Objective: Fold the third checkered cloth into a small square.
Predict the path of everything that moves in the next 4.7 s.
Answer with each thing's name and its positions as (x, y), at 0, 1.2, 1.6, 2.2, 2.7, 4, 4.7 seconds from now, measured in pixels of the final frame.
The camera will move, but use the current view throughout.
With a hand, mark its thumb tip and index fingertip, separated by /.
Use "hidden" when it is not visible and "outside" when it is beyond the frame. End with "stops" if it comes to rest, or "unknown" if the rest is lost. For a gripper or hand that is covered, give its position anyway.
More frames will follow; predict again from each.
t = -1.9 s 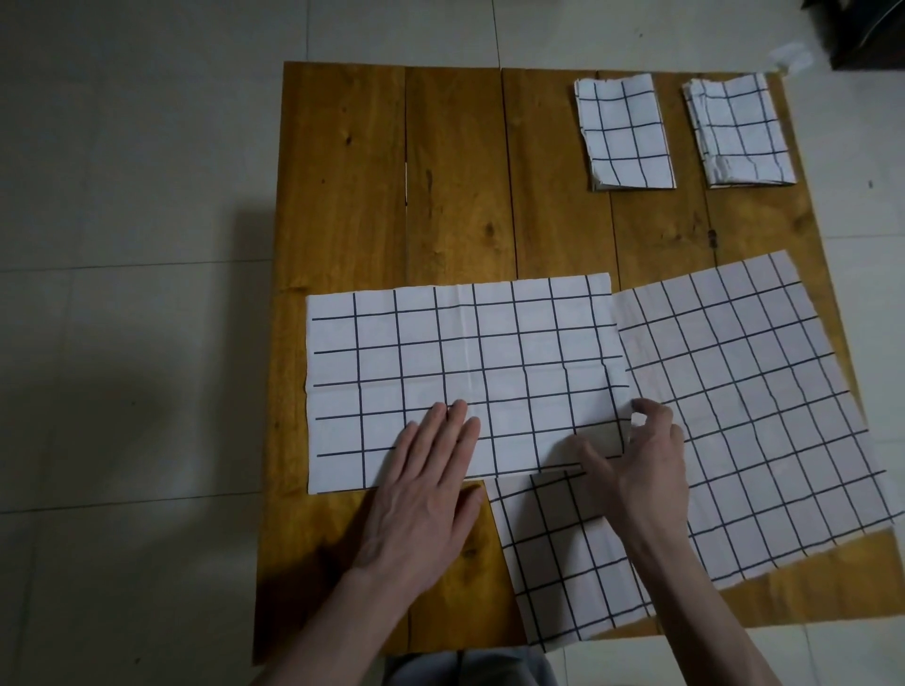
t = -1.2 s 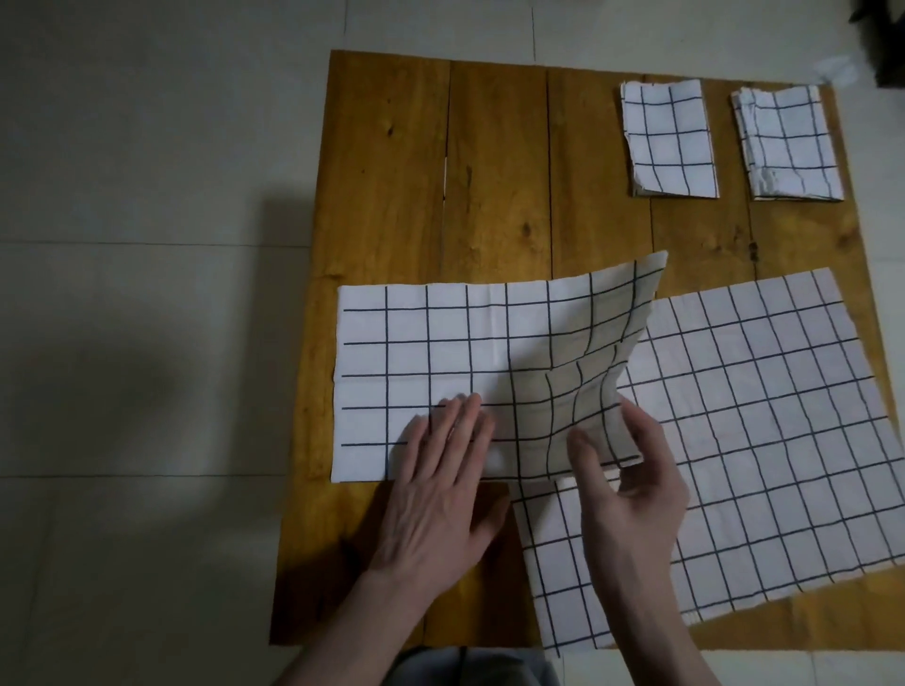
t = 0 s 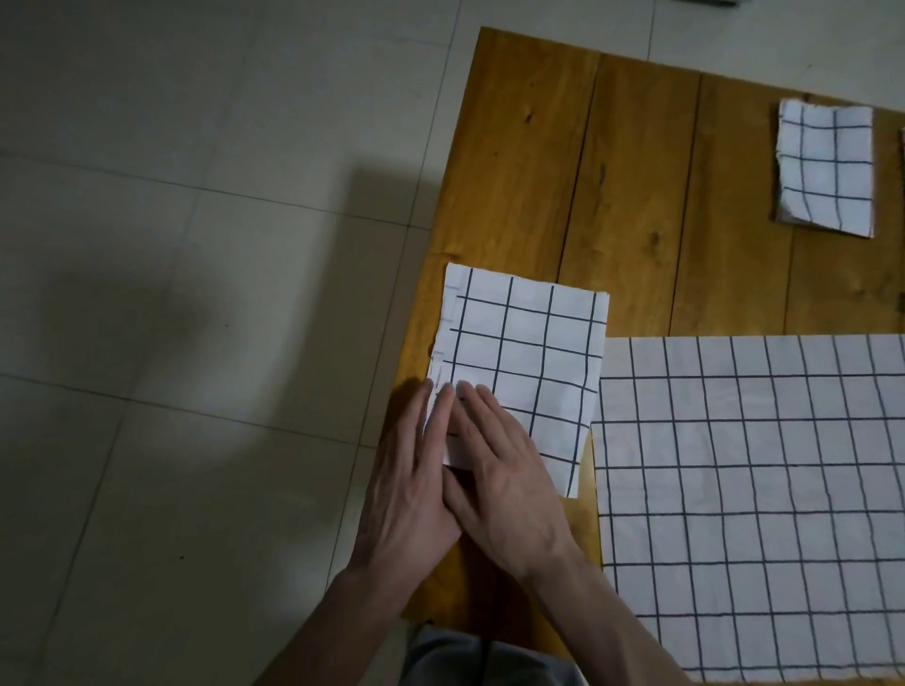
white checkered cloth: (516, 371) (530, 335) (556, 330) (559, 326) (556, 329) (564, 327) (568, 332)
left hand: (471, 474)/(446, 389) (510, 497)/(508, 440) (528, 472)/(513, 404) (525, 467)/(515, 400) (498, 474)/(478, 402) (532, 442)/(504, 392) (539, 453)/(514, 398)
right hand: (439, 462)/(451, 396) (598, 416)/(584, 378) (589, 437)/(594, 386) (550, 467)/(564, 398) (603, 447)/(628, 389) (634, 393)/(686, 385) (656, 372)/(670, 349)

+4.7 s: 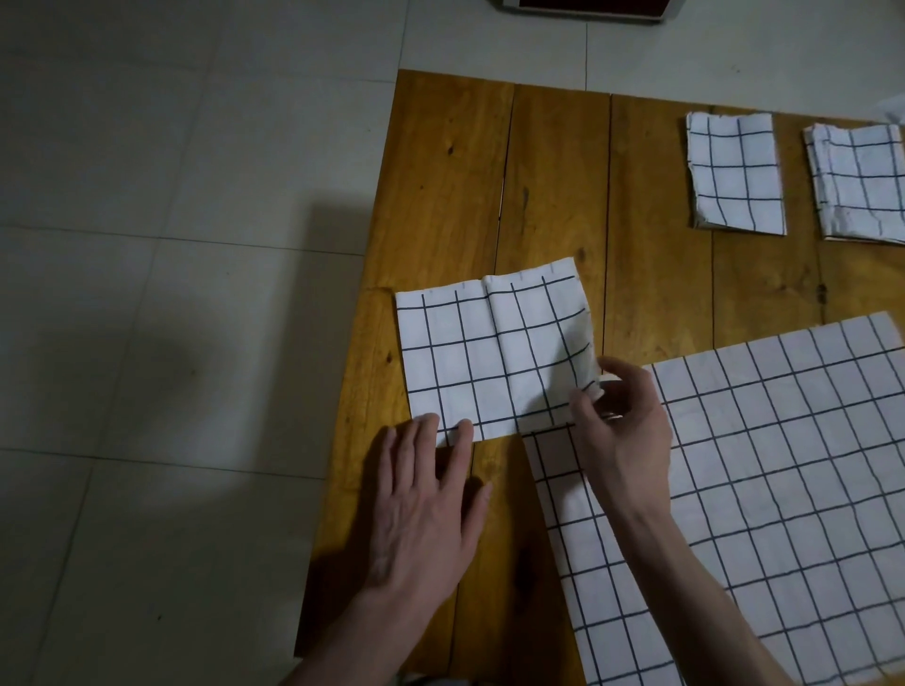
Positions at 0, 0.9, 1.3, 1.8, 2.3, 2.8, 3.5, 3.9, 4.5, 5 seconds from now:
white checkered cloth: (499, 354) (464, 365) (466, 369) (466, 370) (439, 377) (445, 388) (419, 390) (418, 390) (426, 403) (429, 432)
left hand: (482, 478)/(457, 424) (461, 488)/(423, 411) (439, 503)/(437, 432) (441, 459)/(424, 410) (417, 449)/(400, 399) (444, 512)/(429, 450) (405, 514)/(388, 447) (405, 518)/(390, 447) (397, 451)/(395, 430) (410, 465)/(401, 428)
right hand: (584, 386)/(597, 361) (463, 456)/(453, 409) (454, 462)/(455, 407) (511, 426)/(500, 391) (456, 459)/(446, 419) (473, 478)/(467, 427) (463, 492)/(475, 420) (481, 483)/(491, 415) (450, 406)/(456, 346) (453, 411)/(457, 392)

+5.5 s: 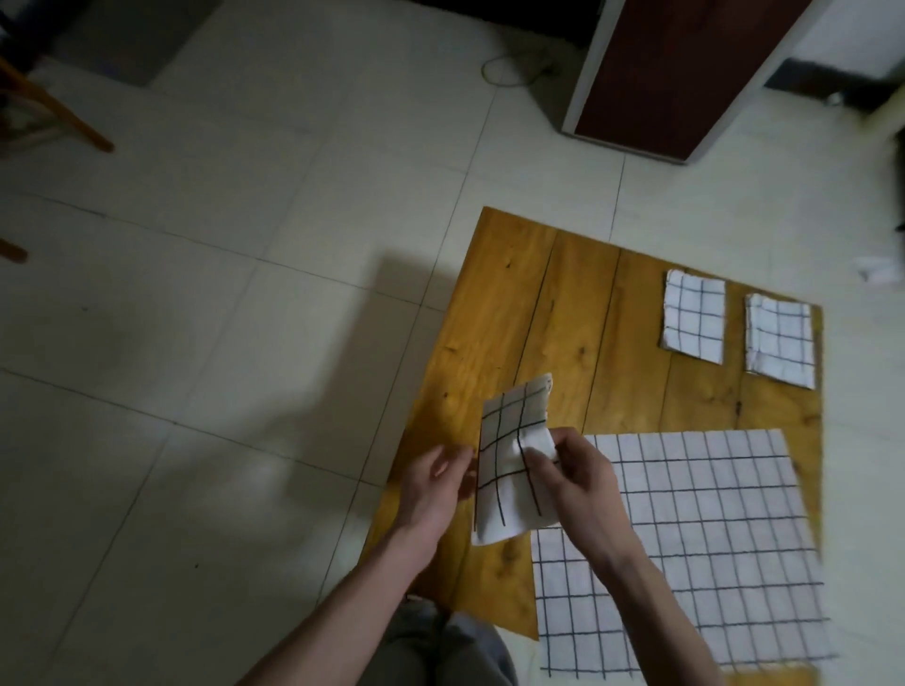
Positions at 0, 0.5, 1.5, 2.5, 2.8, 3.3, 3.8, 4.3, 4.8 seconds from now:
white checkered cloth: (512, 460) (538, 491) outside outside outside outside outside outside outside
left hand: (465, 440)/(459, 437) (463, 462)/(457, 450) outside outside outside outside outside outside outside
right hand: (533, 453)/(527, 447) (614, 461)/(590, 471) outside outside outside outside outside outside outside

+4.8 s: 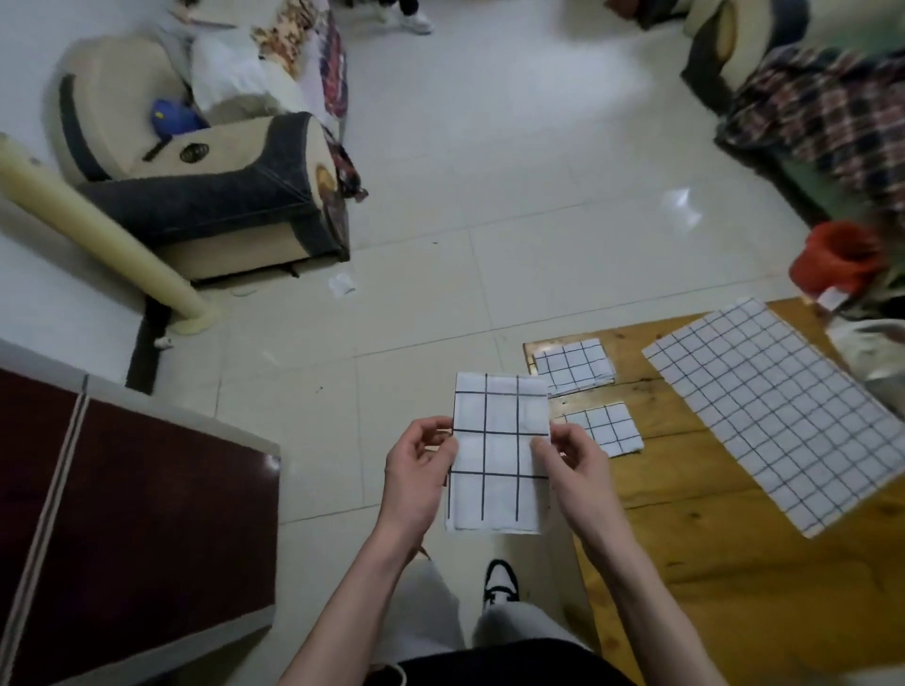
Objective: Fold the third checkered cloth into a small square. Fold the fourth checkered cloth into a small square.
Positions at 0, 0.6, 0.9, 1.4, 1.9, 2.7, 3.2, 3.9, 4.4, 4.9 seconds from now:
white checkered cloth: (498, 453) (568, 426) (610, 460) (631, 506) (622, 510) (617, 513) (620, 503) stops
left hand: (452, 441)/(452, 426) (539, 388)/(557, 375) (591, 411)/(613, 404) (629, 456)/(642, 458) (618, 472)/(629, 473) (618, 480)/(629, 473) (634, 482)/(649, 472) (798, 663)/(859, 622) outside outside
right hand: (536, 440)/(531, 438) (586, 431)/(601, 420) (626, 475)/(647, 470) (651, 523)/(660, 524) (636, 524)/(643, 521) (631, 531)/(647, 537) (657, 538)/(685, 545) outside outside unknown

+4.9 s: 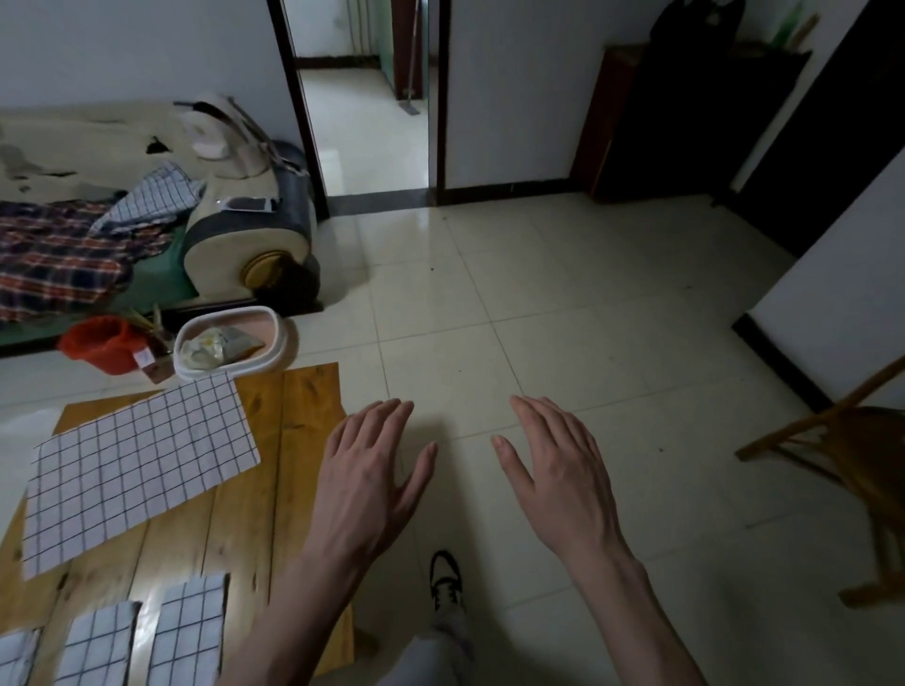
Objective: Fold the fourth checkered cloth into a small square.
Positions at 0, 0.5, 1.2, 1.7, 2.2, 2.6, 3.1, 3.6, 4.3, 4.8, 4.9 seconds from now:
left hand: (431, 445)/(407, 404) (432, 288)/(411, 273) (399, 189)/(378, 186) (358, 144)/(335, 149) (268, 152)/(245, 160) (182, 140)/(160, 150) (117, 177)/(98, 190) (60, 210)/(44, 235) (59, 276)/(52, 302) (68, 331)/(64, 358) (83, 349)/(81, 376)
right hand: (502, 436)/(516, 401) (480, 272)/(489, 258) (424, 172)/(424, 167) (380, 124)/(372, 125) (287, 126)/(277, 124) (198, 118)/(190, 113) (114, 149)/(100, 151) (35, 177)/(10, 181) (29, 261)/outside (42, 321)/(7, 341) (56, 339)/(24, 361)

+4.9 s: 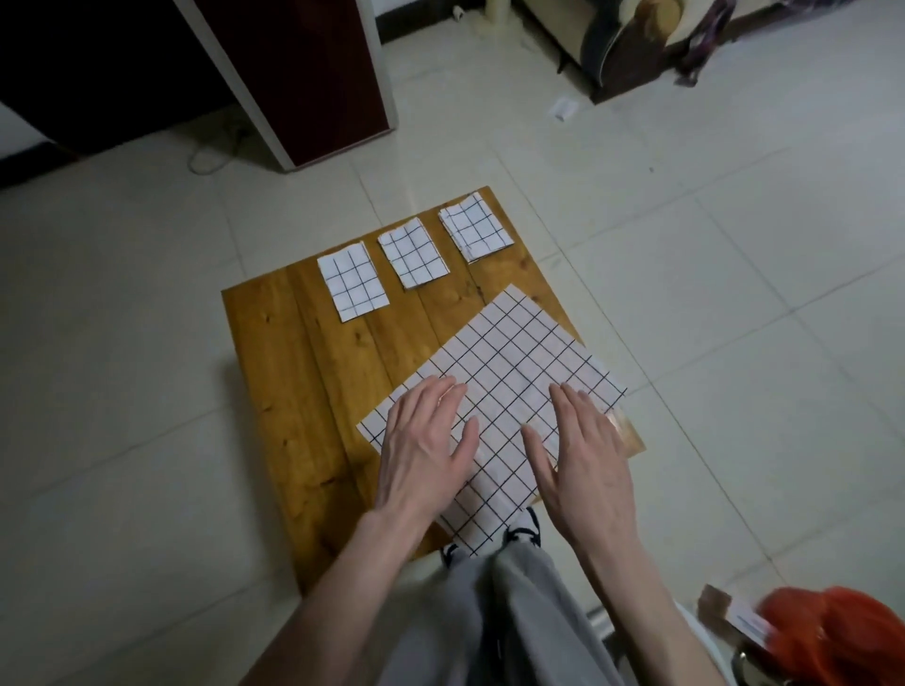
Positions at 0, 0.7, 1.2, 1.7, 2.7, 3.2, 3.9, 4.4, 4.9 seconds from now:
white checkered cloth: (493, 410) (490, 407) (479, 415) (464, 425) (447, 428) (433, 414) (397, 353) (430, 400) (432, 401)
left hand: (468, 419)/(460, 389) (484, 422)/(476, 398) (475, 447)/(459, 425) (449, 443)/(435, 416) (423, 438)/(424, 433) (394, 420)/(395, 416) (332, 391)/(335, 371) (390, 499)/(397, 465) (400, 484)/(400, 470)
right hand: (528, 428)/(558, 392) (498, 442)/(513, 418) (496, 434)/(498, 412) (486, 426)/(479, 394) (482, 415)/(477, 398) (476, 393)/(473, 390) (471, 347)/(454, 333) (506, 421)/(484, 408) (496, 427)/(495, 411)

